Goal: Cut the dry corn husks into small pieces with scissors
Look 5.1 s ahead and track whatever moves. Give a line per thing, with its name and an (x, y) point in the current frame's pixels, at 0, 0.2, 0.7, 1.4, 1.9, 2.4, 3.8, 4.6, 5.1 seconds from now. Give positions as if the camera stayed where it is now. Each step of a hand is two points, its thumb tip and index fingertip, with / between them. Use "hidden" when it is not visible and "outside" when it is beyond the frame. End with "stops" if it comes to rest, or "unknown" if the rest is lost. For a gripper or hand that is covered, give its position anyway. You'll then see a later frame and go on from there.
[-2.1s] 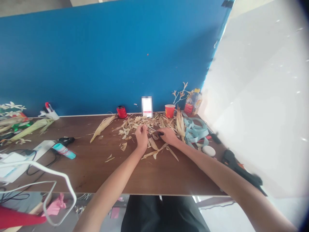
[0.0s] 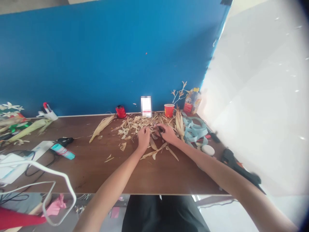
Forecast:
left hand: (148, 128)/(149, 134) (151, 127)/(151, 133) (153, 127)/(154, 132) (150, 128)/(150, 128) (149, 127)/(150, 130) (150, 128)/(151, 131) (147, 127)/(149, 129) (153, 128)/(154, 127) (154, 134)/(158, 130)
right hand: (158, 132)/(155, 126) (156, 133)/(153, 127) (158, 133)/(155, 126) (160, 135)/(156, 128) (160, 135)/(158, 129) (160, 135)/(158, 129) (160, 136)/(156, 132) (161, 132)/(158, 125) (161, 134)/(158, 123)

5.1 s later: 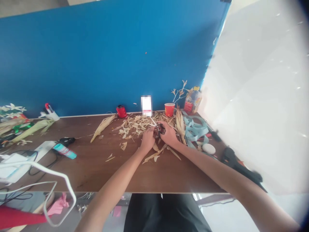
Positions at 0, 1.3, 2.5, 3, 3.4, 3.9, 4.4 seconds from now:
small dry corn husk piece: (154, 131) (147, 128) stops
left hand: (154, 133)/(158, 129) (150, 125)/(149, 126) stops
right hand: (161, 133)/(158, 122) (160, 133)/(157, 127) (161, 134)/(157, 130) (160, 134)/(157, 128) (160, 134)/(157, 129) (161, 134)/(157, 130) (161, 133)/(158, 127)

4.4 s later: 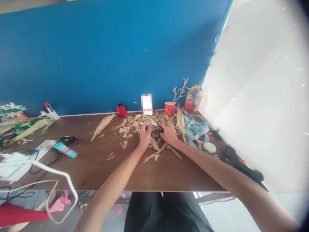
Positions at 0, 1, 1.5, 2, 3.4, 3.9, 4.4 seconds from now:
small dry corn husk piece: (148, 127) (153, 129) (155, 128) (153, 129) hidden hidden hidden
left hand: (151, 125)/(152, 126) (154, 128)/(157, 127) (155, 129)/(158, 127) (155, 129)/(157, 129) (155, 131)/(156, 132) stops

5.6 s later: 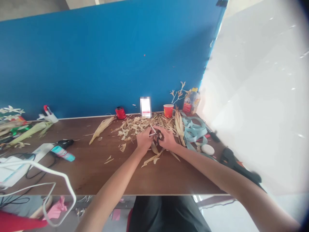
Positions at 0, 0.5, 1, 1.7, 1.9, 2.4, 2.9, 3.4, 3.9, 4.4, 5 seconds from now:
black-handled scissors: (155, 133) (153, 138) (153, 139) (152, 141) (152, 140) (152, 140) (151, 140) (151, 139) (152, 139) (153, 133) (152, 135)

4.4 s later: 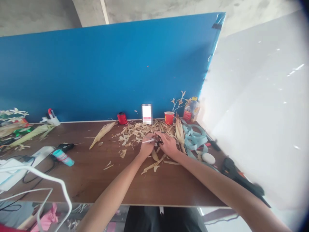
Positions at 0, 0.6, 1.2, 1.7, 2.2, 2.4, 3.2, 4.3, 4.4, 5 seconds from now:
black-handled scissors: (154, 140) (153, 142) (154, 139) (153, 142) (154, 141) (155, 139) (158, 134) (155, 136) (156, 136) (160, 133)
left hand: (155, 139)/(158, 138) (154, 140)/(156, 137) (154, 140)/(156, 138) (154, 139)/(156, 141) (154, 138)/(155, 143) (154, 139)/(156, 143) (155, 139)/(157, 138) (154, 138)/(155, 134) (154, 138)/(156, 134) (154, 136)/(154, 131)
right hand: (161, 142)/(156, 133) (161, 142)/(154, 134) (162, 141)/(157, 132) (161, 142)/(155, 133) (161, 142)/(155, 134) (161, 142)/(156, 132) (161, 138)/(159, 131) (160, 140)/(157, 132) (161, 140)/(157, 132) (162, 137)/(160, 128)

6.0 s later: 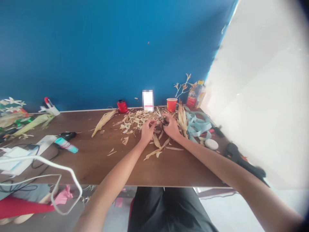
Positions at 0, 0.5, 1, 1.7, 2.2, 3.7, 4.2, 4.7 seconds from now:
black-handled scissors: (162, 119) (160, 121) (160, 121) (159, 122) (159, 122) (159, 124) stops
left hand: (156, 122)/(156, 122) (157, 124)/(158, 124) (156, 125)/(157, 122) (158, 125)/(160, 125) (156, 125)/(158, 125) (157, 125)/(160, 128) (156, 126)/(158, 129) (156, 126)/(159, 130)

